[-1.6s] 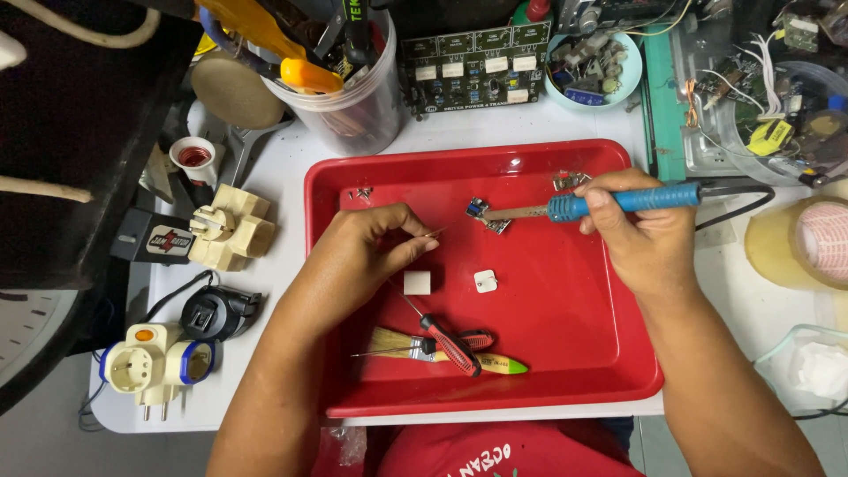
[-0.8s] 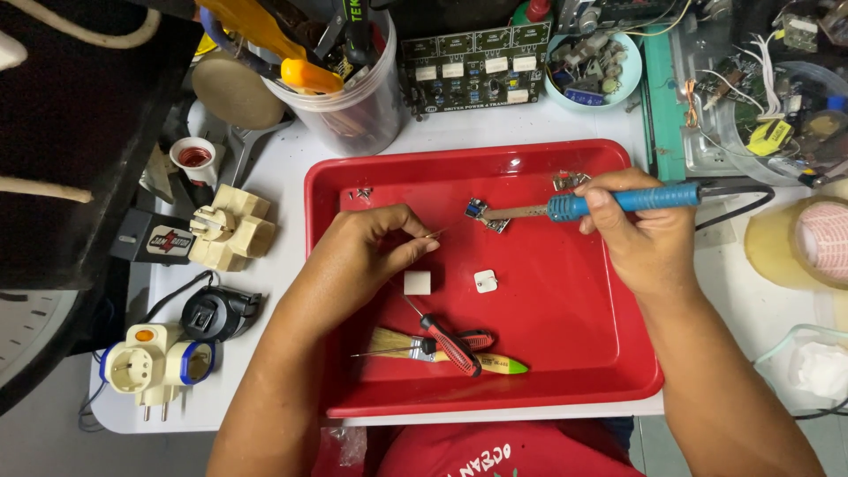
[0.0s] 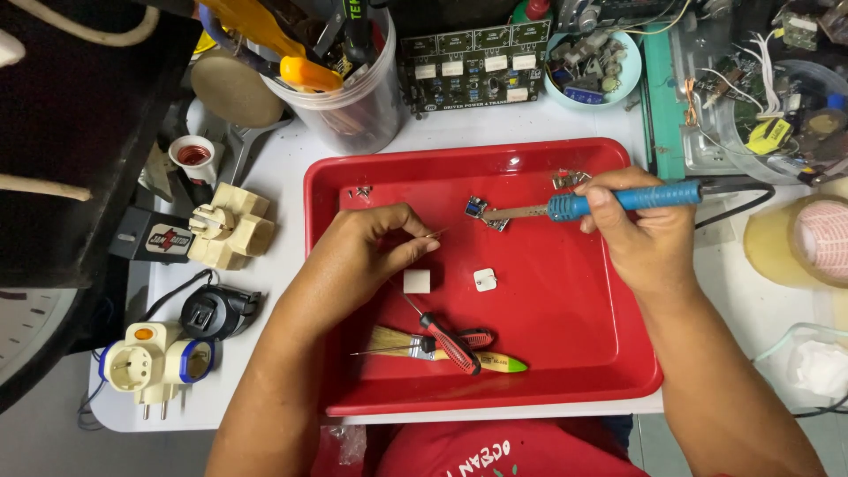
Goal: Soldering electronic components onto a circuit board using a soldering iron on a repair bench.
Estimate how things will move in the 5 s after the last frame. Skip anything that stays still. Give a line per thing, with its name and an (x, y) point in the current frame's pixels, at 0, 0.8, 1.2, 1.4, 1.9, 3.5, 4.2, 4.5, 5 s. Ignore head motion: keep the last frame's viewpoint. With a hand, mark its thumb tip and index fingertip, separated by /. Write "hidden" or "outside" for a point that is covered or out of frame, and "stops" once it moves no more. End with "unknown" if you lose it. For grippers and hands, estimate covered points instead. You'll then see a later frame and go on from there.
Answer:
blue-handled soldering iron: (578, 207) (582, 203) (602, 193) (600, 195) (590, 199) hidden (594, 131) (587, 140) (569, 154)
right hand: (592, 191)/(582, 192) (598, 186)/(589, 189) (626, 175)/(612, 180) (626, 172)/(609, 182) (612, 175)/(598, 187) unknown

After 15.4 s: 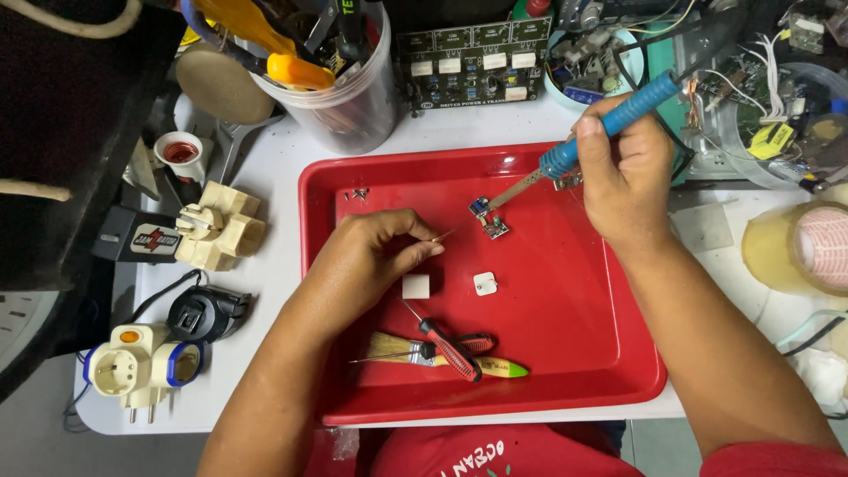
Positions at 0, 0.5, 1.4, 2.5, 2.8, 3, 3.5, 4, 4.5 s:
thin solder wire: (441, 237) (436, 230) (452, 206) (455, 216) (458, 218) (461, 221) (460, 220) (457, 215) (455, 209)
left hand: (438, 251)/(439, 245) (432, 246)/(429, 238) (436, 221)/(432, 216) (443, 238)/(434, 226) (446, 238)/(435, 228) (447, 238)/(439, 227) (448, 238)/(439, 227) (445, 234)/(436, 226) (443, 232)/(440, 219)
right hand: (595, 113)/(582, 126) (611, 108)/(594, 122) (601, 111)/(588, 126) stops

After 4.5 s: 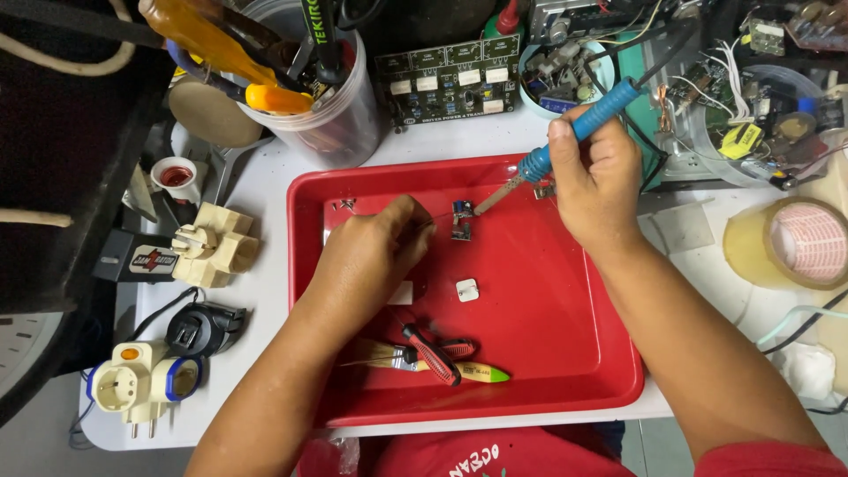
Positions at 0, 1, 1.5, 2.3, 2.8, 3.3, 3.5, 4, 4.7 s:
blue-handled soldering iron: (545, 158) (545, 158) (545, 158) (546, 156) (547, 156) (558, 162) (559, 168) (557, 153) (552, 153)
thin solder wire: (437, 217) (431, 213) (435, 214) (434, 211) (434, 212) (421, 203) (410, 200) (421, 207) (428, 209)
left hand: (427, 241)/(423, 228) (421, 236)/(416, 227) (423, 237)/(420, 223) (422, 233)/(420, 221) (423, 235)/(421, 222) (412, 224)/(407, 214) (402, 214)/(398, 208) (406, 218)/(403, 219) (416, 216)/(409, 218)

